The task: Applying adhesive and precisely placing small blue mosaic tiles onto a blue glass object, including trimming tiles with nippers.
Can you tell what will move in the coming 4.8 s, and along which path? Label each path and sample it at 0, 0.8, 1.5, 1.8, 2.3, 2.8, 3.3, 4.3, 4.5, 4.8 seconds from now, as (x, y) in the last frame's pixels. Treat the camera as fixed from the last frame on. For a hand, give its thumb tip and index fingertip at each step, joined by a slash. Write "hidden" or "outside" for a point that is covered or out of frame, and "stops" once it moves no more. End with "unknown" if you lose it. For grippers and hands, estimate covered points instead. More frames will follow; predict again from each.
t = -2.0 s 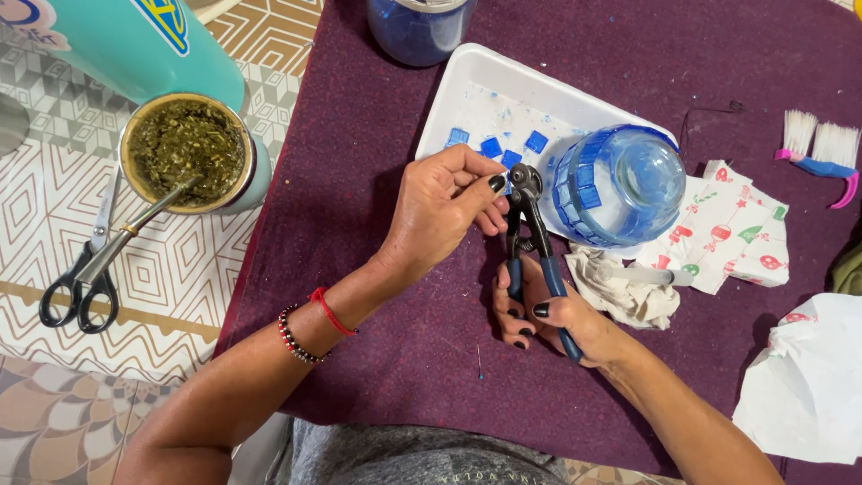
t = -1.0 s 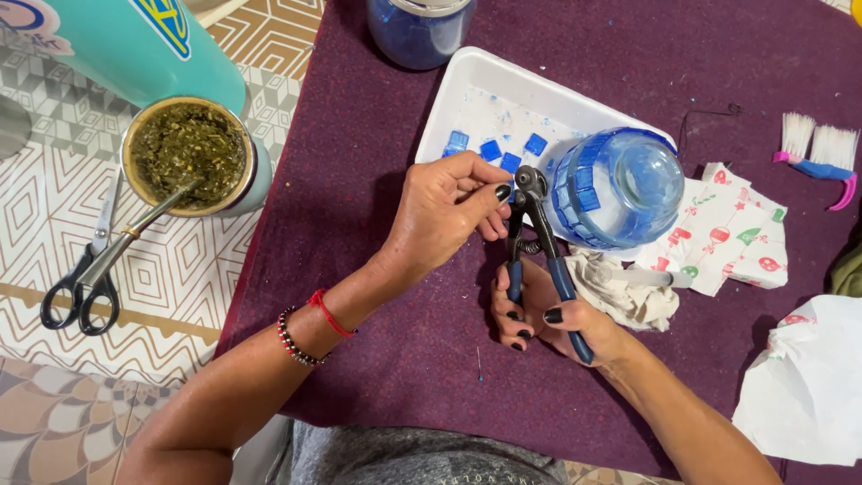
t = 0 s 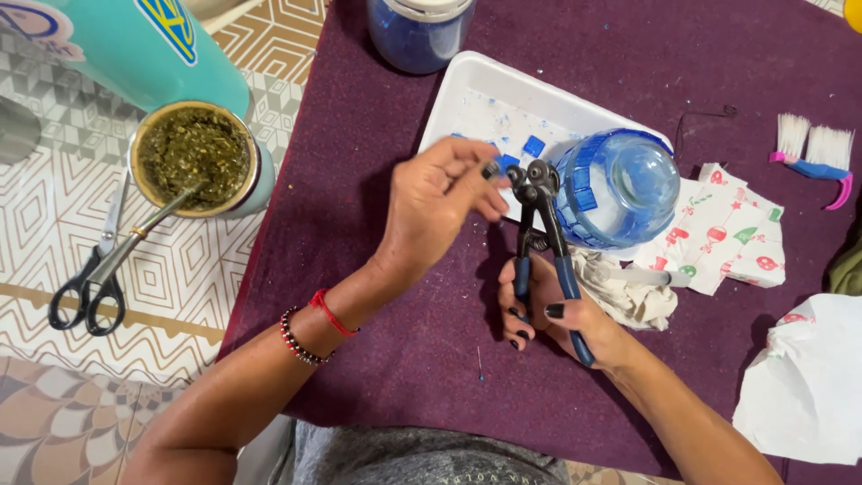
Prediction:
tile nippers with blue handles: (541, 241) (473, 265) (481, 320) stops
small blue mosaic tile: (496, 167) (472, 131) (581, 238) (596, 229) (595, 216) (596, 218) (602, 218) (586, 221) (579, 229) (582, 251)
left hand: (485, 168)/(493, 153) (472, 145)/(473, 119) (569, 229)/(596, 196) (570, 218)/(583, 166) (554, 221)/(584, 174) (554, 226)/(587, 180) (551, 219)/(584, 176) (530, 214)/(561, 170) (549, 230)/(579, 191) (576, 257)/(587, 242)
right hand: (548, 323)/(498, 276) (488, 316)/(503, 248) (589, 246)/(591, 235) (607, 234)/(610, 228) (604, 221)/(611, 215) (607, 226)/(611, 215) (619, 240)/(624, 231) (595, 223)/(605, 217) (592, 232)/(599, 231) (587, 248)/(597, 246)

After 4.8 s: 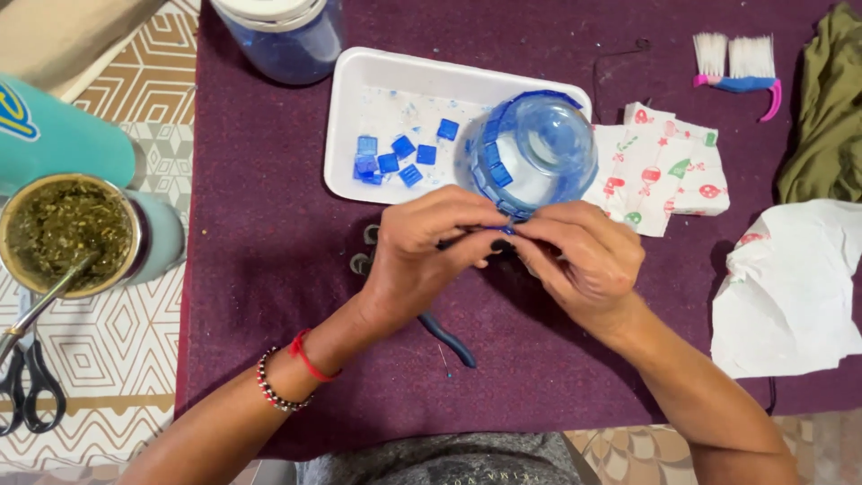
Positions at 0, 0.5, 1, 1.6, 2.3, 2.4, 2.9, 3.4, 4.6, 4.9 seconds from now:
clear adhesive syringe: hidden hidden (535, 276) (503, 277) (498, 266) (498, 265) (499, 272) (499, 270) (505, 272) (509, 273)
small blue mosaic tile: (508, 229) (509, 224) (479, 210) (462, 204) hidden hidden hidden hidden hidden hidden
left hand: (503, 237)/(507, 221) (485, 225)/(513, 212) (460, 213)/(469, 207) (464, 210)/(467, 185) (469, 234)/(484, 218) (469, 234)/(484, 218) (473, 244)/(488, 229) (473, 243)/(488, 230) (478, 249)/(495, 235) (476, 248)/(491, 226)
right hand: (513, 225)/(522, 220) (603, 247)/(595, 249) (572, 287)/(539, 270) (476, 357)/(469, 308) (464, 340)/(476, 305) (463, 339)/(477, 304) (468, 346)/(480, 313) (470, 345)/(478, 311) (484, 351)/(482, 311) (492, 353)/(486, 313)

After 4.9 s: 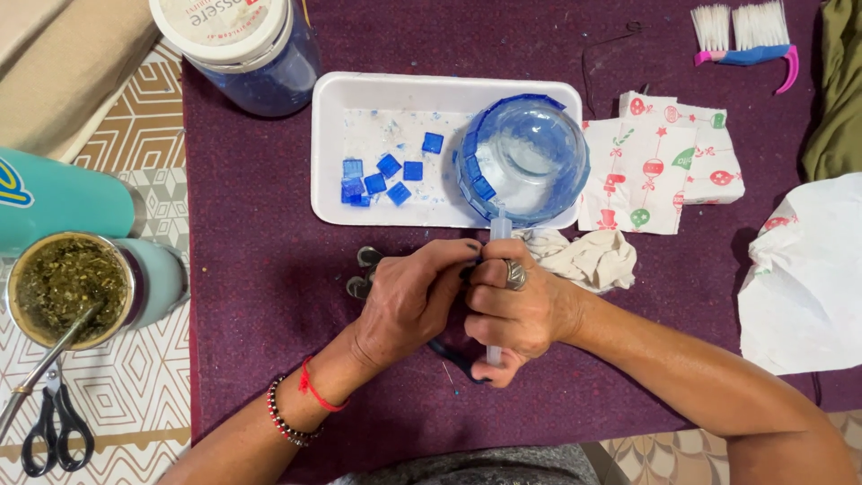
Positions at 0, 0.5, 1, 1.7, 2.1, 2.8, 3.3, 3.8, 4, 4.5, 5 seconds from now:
clear adhesive syringe: (497, 287) (514, 297) (572, 229) hidden hidden hidden hidden hidden hidden hidden hidden
small blue mosaic tile: hidden (450, 226) (456, 239) (483, 253) (490, 245) (487, 244) (487, 242) (488, 243) (487, 242) (487, 255) (489, 256)
left hand: (461, 265)/(473, 242) (444, 235)/(446, 216) (451, 239)/(456, 228) (477, 254)/(472, 233) (484, 255)/(471, 224) (484, 260)/(490, 230) (483, 261)/(489, 229) (472, 262)/(487, 227) (476, 260)/(487, 225) (471, 255)/(474, 218) (474, 260)/(472, 222)
right hand: (483, 374)/(478, 329) (477, 368)/(494, 312) (508, 304)/(527, 286) (496, 255)/(497, 250) (511, 240)/(506, 224) (502, 254)/(505, 236) (500, 254)/(507, 234) (510, 249)/(525, 228) (507, 251)/(518, 229) (495, 261)/(501, 243) (496, 257)/(500, 247)

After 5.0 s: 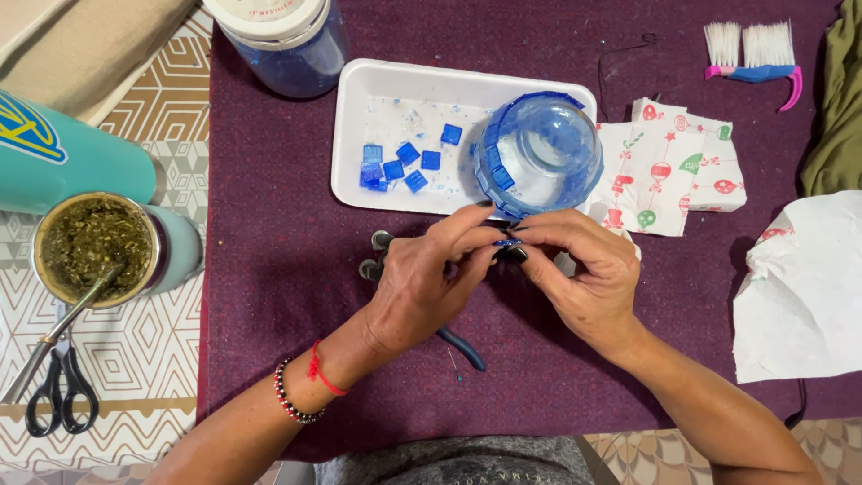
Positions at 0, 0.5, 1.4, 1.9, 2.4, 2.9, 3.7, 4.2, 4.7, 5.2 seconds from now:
small blue mosaic tile: (508, 242) (512, 248) (506, 246) (504, 242) (513, 245) (536, 209) (513, 193) stops
left hand: (492, 246)/(496, 207) (502, 254)/(511, 241) (495, 247)/(521, 223) (497, 244)/(504, 229) (502, 249)/(503, 238) (484, 224)/(480, 181) (476, 213)/(472, 162) (478, 215)/(481, 166) (479, 213)/(494, 170) (475, 218)/(501, 182)
right hand: (514, 244)/(518, 235) (522, 244)/(514, 242) (514, 244)/(510, 247) (529, 238)/(519, 231) (513, 251)/(518, 238) (548, 213)/(549, 208) (534, 198)/(527, 192) stops

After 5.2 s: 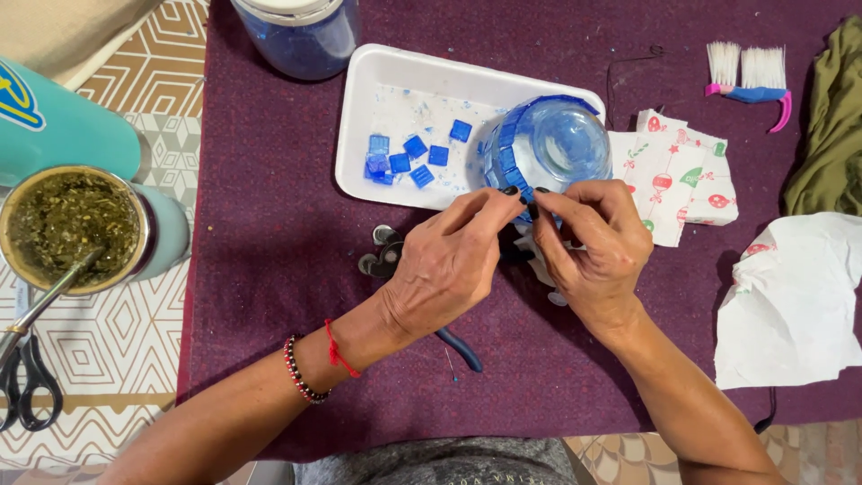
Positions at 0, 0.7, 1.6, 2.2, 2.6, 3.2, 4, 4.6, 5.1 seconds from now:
blue mosaic glass jar: (550, 154) (550, 154) (550, 154) (552, 157) (554, 157) (553, 157) (556, 160) (569, 158) (552, 163)
small blue mosaic tile: (527, 195) (538, 195) (538, 195) (538, 195) (540, 194) (535, 192) (534, 197) (524, 172) (507, 169)
left hand: (490, 218)/(525, 183) (497, 226)/(531, 197) (503, 229)/(532, 195) (531, 206)/(479, 109) (534, 204)/(477, 98) (526, 200)/(471, 91) (550, 224)/(505, 104) (546, 224)/(537, 44) (520, 237)/(523, 36)
right hand: (542, 200)/(542, 190) (594, 218)/(577, 215) (561, 228)/(551, 217) (583, 191)/(604, 168) (579, 195)/(609, 165) (553, 196)/(618, 183) (572, 231)/(658, 98) (551, 221)/(695, 121) (539, 228)/(683, 129)

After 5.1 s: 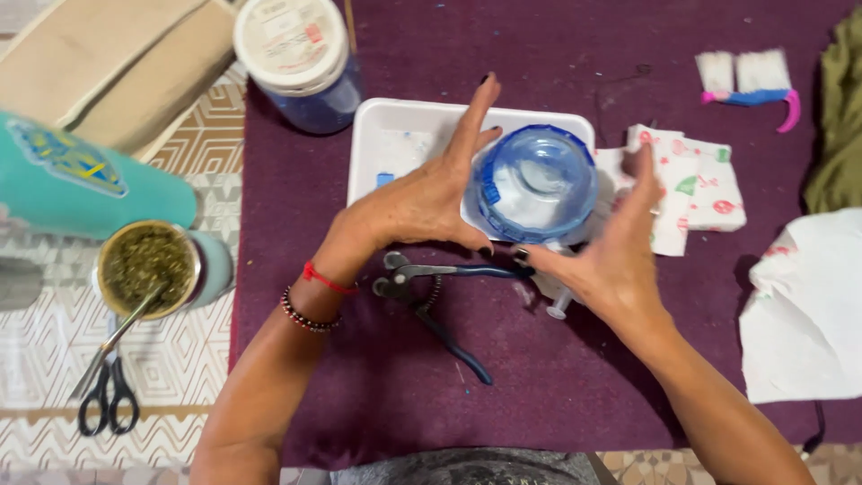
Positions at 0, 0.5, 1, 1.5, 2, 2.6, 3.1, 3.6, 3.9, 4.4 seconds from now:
tile nippers with blue handles: (434, 294) (434, 294) (422, 287) (440, 299) (461, 240) (452, 239) stops
small light blue mosaic tile: (385, 179) (384, 178) (382, 176) (378, 195) (399, 171) (415, 175) (412, 173) (412, 173) (422, 185) (427, 187)
left hand: (504, 253)/(482, 82) (366, 176)/(395, 151) (402, 203)/(392, 197) (399, 190)/(397, 188) (402, 179)/(398, 152) (411, 187)/(411, 162) (408, 182)/(408, 168) (406, 180)/(417, 163) (415, 193)/(421, 176) (420, 192)/(425, 180)
right hand: (523, 244)/(644, 144) (448, 369)/(465, 264) (461, 340)/(467, 255) (493, 343)/(481, 277) (469, 322)/(447, 291) (468, 315)/(438, 286) stops

